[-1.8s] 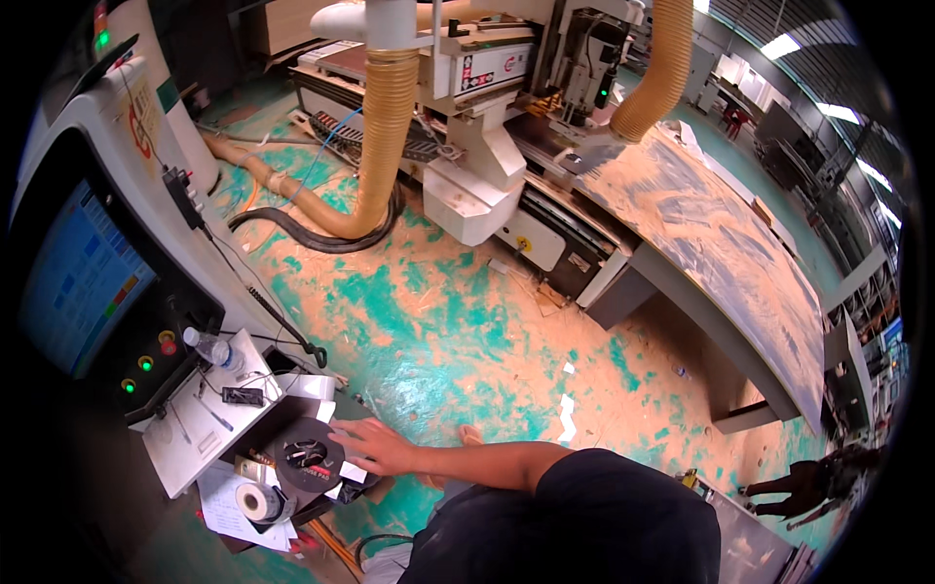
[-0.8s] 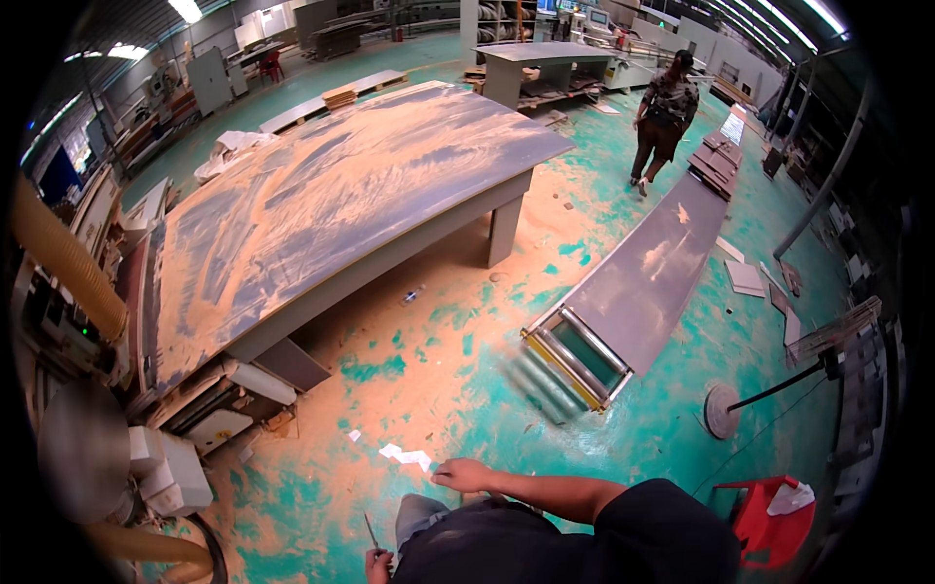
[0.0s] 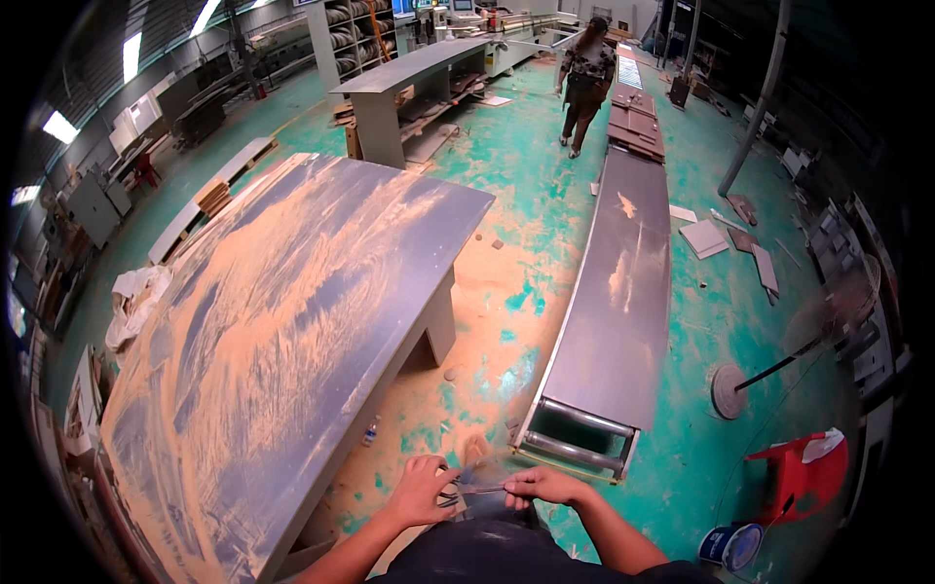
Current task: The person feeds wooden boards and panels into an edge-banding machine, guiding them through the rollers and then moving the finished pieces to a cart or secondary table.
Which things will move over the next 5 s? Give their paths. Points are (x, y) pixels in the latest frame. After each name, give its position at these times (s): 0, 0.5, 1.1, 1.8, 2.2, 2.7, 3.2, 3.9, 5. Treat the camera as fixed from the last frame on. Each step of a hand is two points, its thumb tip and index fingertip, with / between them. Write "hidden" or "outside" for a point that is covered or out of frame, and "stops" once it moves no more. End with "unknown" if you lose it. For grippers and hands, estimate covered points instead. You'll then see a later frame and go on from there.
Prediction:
black-handled scissors: (470, 491) (527, 303) (556, 169) (547, 109) (536, 88) (510, 62) (484, 48) (513, 40) (498, 8)
left hand: (456, 503)/(462, 475) (516, 304)/(520, 284) (547, 165)/(549, 157) (547, 107)/(539, 111) (534, 85)/(527, 87) (510, 62)/(509, 67) (488, 50)/(483, 53) (509, 38)/(510, 37) (510, 36)/(510, 38)
right hand: (509, 486)/(503, 495) (560, 296)/(562, 313) (579, 164)/(580, 171) (561, 99)/(565, 105) (565, 83)/(566, 86) (555, 70)/(555, 73) (534, 60)/(535, 63) (521, 39)/(520, 42) (505, 11)/(505, 12)

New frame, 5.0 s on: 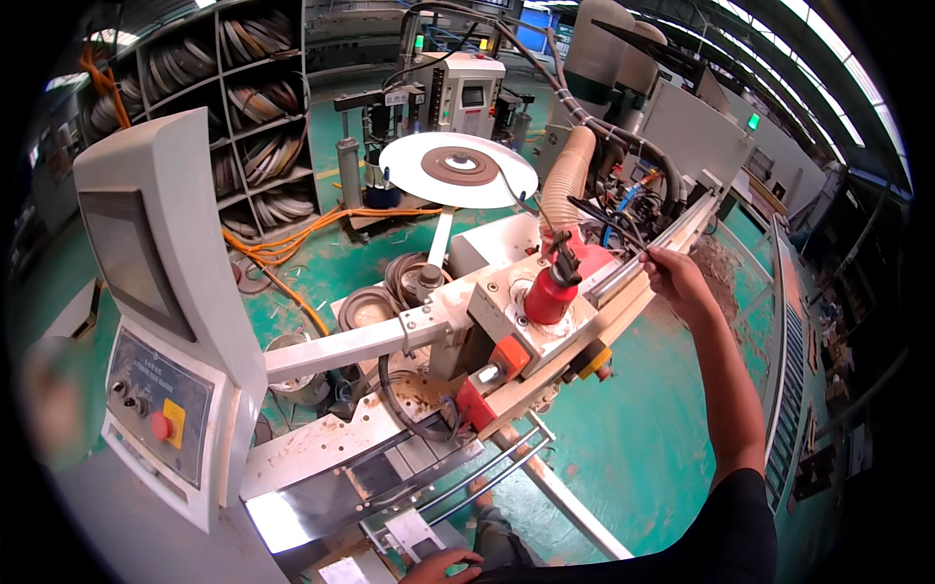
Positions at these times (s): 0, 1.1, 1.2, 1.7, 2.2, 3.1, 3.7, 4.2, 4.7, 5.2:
black-handled scissors: (612, 225) (520, 237) (520, 237) hidden hidden hidden hidden hidden hidden hidden
stack of large brown panels: hidden hidden hidden hidden hidden hidden outside outside outside (142, 574)
left hand: (477, 573)/(479, 562) (491, 549)/(494, 545) (478, 561)/(480, 556) (417, 581)/(418, 583) outside unknown
right hand: (652, 251)/(643, 263) (532, 205)/(531, 213) (582, 201)/(574, 208) (628, 530)/(631, 512) unknown

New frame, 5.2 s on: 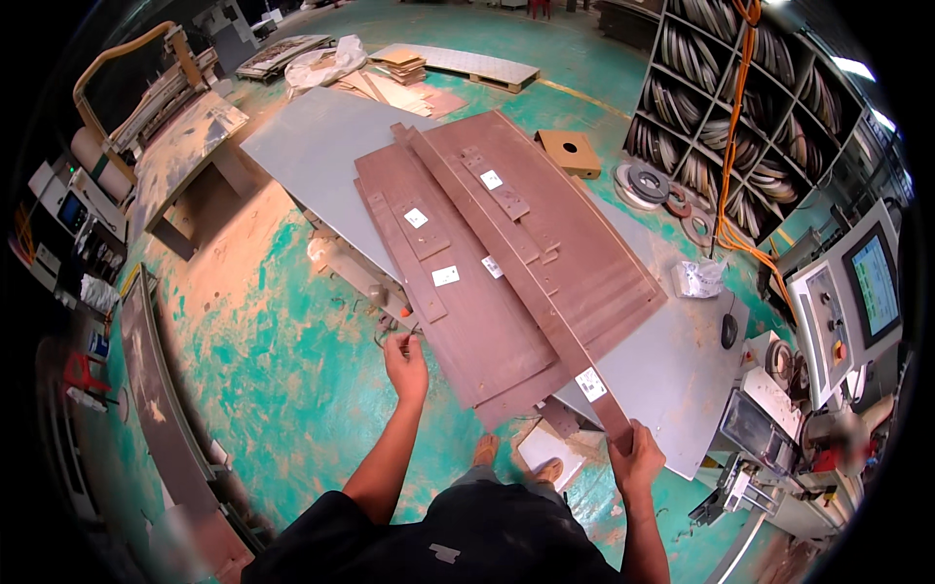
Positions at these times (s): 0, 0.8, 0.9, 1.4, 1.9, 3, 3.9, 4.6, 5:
long brown labeled wood strip: (519, 270) (640, 418) (653, 428) (666, 415) hidden outside (781, 519) (760, 500) (759, 501)
sliding metal feed guide: (729, 492) (729, 492) (729, 492) (729, 492) (729, 492) (704, 484) (752, 485) stops
left hand: (421, 337)/(414, 339) (533, 215)/(558, 221) (542, 226)/(568, 232) (686, 260)/(703, 268) unknown
right hand: (614, 444)/(632, 424) (686, 571)/(716, 555) (694, 582)/(723, 571) outside outside outside (753, 535)/(737, 539) (745, 513)/(736, 519) (743, 508)/(740, 514)

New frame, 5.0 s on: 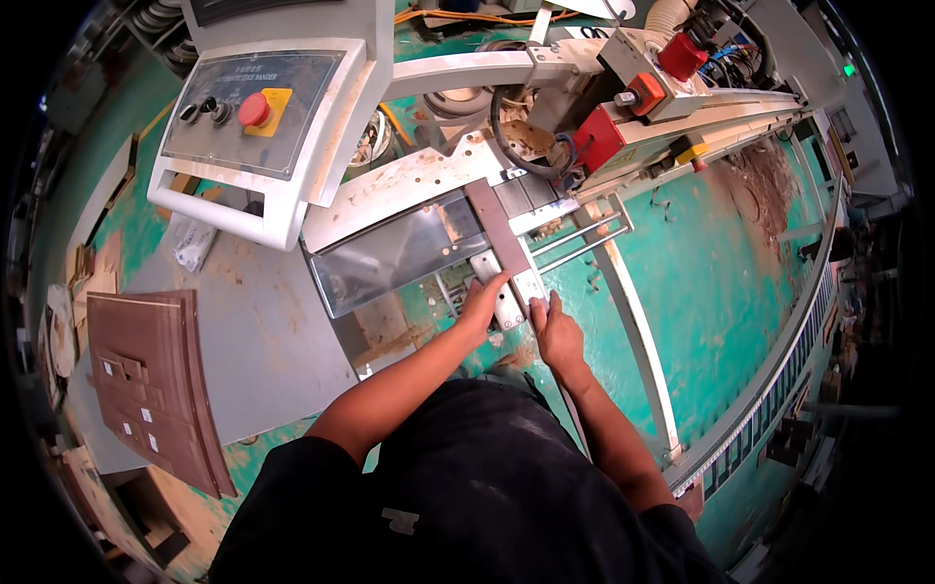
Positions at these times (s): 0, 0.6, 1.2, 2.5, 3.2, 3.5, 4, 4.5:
long brown labeled wood strip: (532, 299) (532, 282) (559, 236) (676, 200) stops
long brown labeled wood strip: (130, 400) (130, 400) (130, 400) (130, 400) (138, 424) (158, 454) (155, 452) (161, 500)
sliding metal feed guide: (500, 289) (496, 284) (520, 268) (530, 263) (454, 304) (521, 289) stops
left hand: (505, 273)/(500, 276) (513, 269)/(509, 271) (529, 264)/(523, 268) (428, 290)/(420, 293) (202, 423)/(210, 414) (262, 441)/(258, 423) (292, 457)/(281, 429) (348, 450)/(354, 414)
right hand: (536, 305)/(557, 297) (525, 274)/(538, 279) (537, 259)/(546, 284) (554, 263)/(564, 244) (428, 290)/(422, 257) (246, 379)/(246, 367) (178, 456)/(194, 442) (296, 406)/(331, 356)

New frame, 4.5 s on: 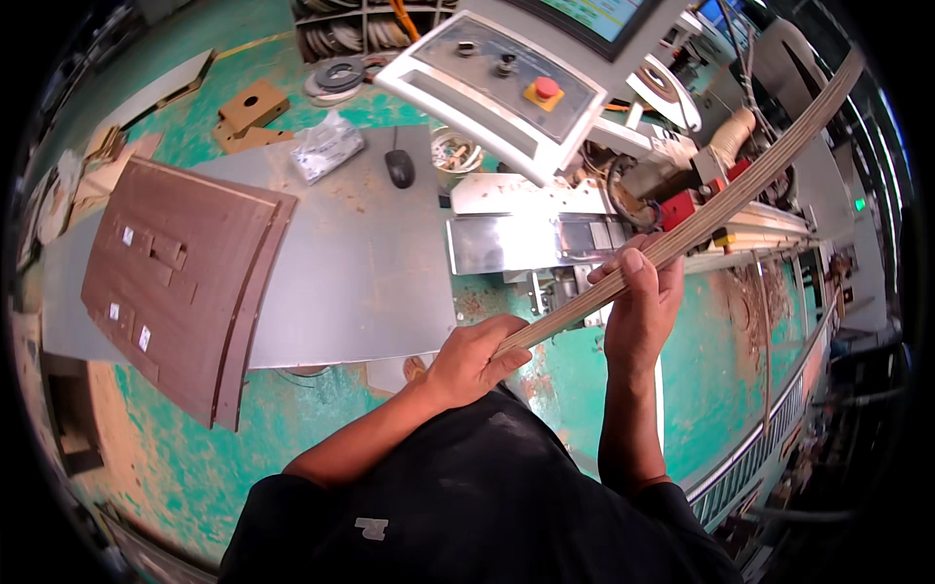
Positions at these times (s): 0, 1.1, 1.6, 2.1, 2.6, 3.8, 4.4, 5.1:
long brown labeled wood strip: (704, 219) (708, 374) (733, 334) (658, 308) (631, 289) (675, 237) (701, 261) hidden
sliding metal feed guide: (557, 288) (557, 288) (557, 288) (557, 288) (648, 250) (638, 263) (675, 270) (592, 291)
left hand: (531, 355)/(526, 332) (616, 338)/(620, 336) (619, 287)/(630, 288) (562, 290)/(549, 293) (587, 291)/(572, 300) (617, 287)/(608, 291) (640, 281)/(628, 287) (408, 280)/(396, 282)
right hand: (633, 253)/(637, 240) (637, 414)/(616, 399) (634, 385)/(620, 398) (609, 336)/(607, 344) (602, 321)/(611, 322) (619, 282)/(616, 309) (659, 273)/(658, 291) (599, 292)/(601, 285)

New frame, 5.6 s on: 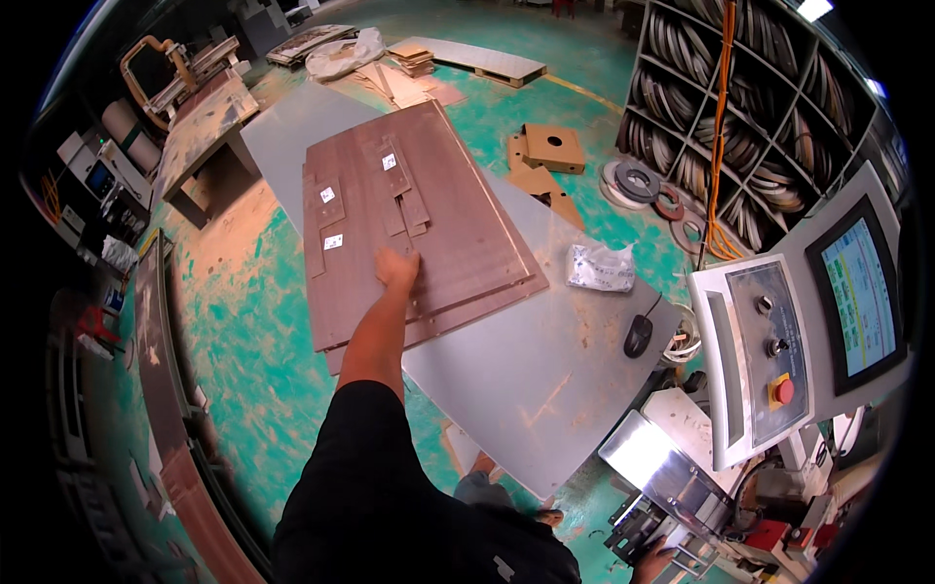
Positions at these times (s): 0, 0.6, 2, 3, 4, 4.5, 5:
medium brown wood strip: (389, 207) (413, 263) (680, 562) (693, 546) (704, 577) outside hidden
sliding metal feed guide: (640, 531) (644, 530) (643, 536) (640, 535) (677, 562) (650, 541) (639, 534)
left hand: (418, 252)/(389, 253) (472, 339)/(476, 338) (642, 525)/(649, 501) (657, 537)/(650, 533) (684, 557)/(671, 554) (648, 502)/(639, 494) (414, 254)/(386, 259)
right hand: (665, 539)/(671, 545) (671, 536)/(693, 540) (640, 580)/outside (663, 544)/(649, 552) (707, 567)/(695, 575) (663, 553)/(668, 550) (658, 546)/(661, 550)

